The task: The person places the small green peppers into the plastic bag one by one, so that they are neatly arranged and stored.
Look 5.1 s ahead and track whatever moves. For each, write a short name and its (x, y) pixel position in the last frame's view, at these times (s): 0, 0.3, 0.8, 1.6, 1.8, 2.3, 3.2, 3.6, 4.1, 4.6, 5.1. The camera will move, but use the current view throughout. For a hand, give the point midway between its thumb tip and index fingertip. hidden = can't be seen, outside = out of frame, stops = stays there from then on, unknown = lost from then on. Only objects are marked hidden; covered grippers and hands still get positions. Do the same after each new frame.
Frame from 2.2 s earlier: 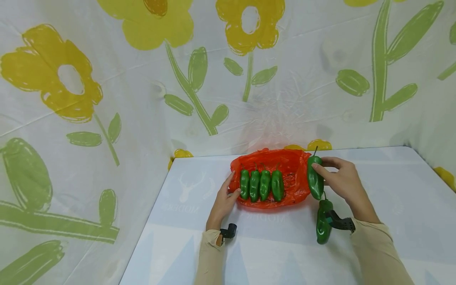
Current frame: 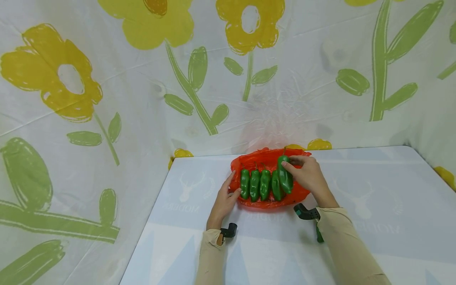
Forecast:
green pepper: (285, 174) (285, 175) (287, 177) (287, 181) (287, 182) stops
right hand: (285, 161) (285, 162) (287, 165) (287, 171) (287, 171) (288, 171) (289, 174) stops

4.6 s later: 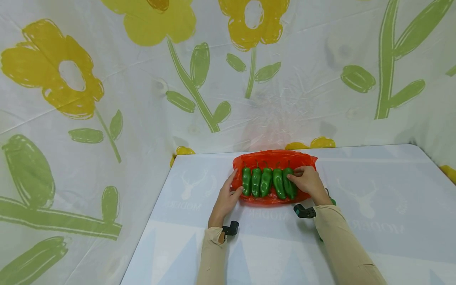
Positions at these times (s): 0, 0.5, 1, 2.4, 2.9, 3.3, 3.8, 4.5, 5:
right hand: (291, 175) (291, 176) (291, 176) (291, 176) (292, 173) (296, 165) (305, 160) (314, 162) (319, 167)

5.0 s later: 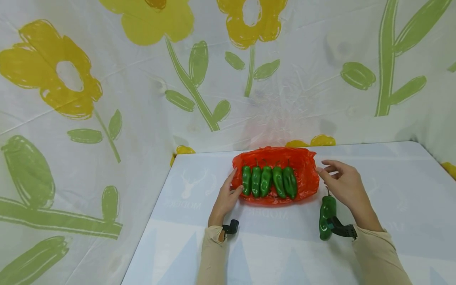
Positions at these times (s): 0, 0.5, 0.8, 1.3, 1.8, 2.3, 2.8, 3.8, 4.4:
right hand: (318, 165) (326, 170) (330, 173) (332, 181) (331, 186) (330, 190) (328, 196) stops

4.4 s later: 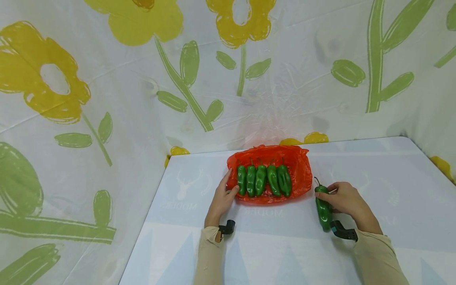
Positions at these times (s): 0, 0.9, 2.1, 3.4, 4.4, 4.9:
green pepper: (323, 207) (326, 201) (324, 195) (311, 181) (290, 173) (285, 172)
right hand: (323, 194) (326, 188) (324, 182) (308, 167) (287, 160) (284, 157)

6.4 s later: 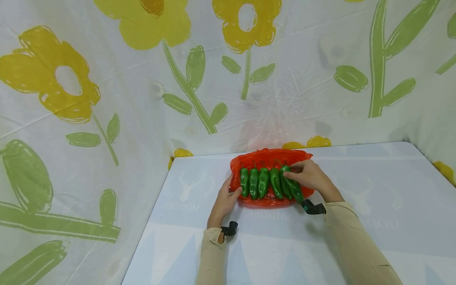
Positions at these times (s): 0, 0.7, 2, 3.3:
right hand: (286, 172) (293, 171) (295, 177) (295, 177)

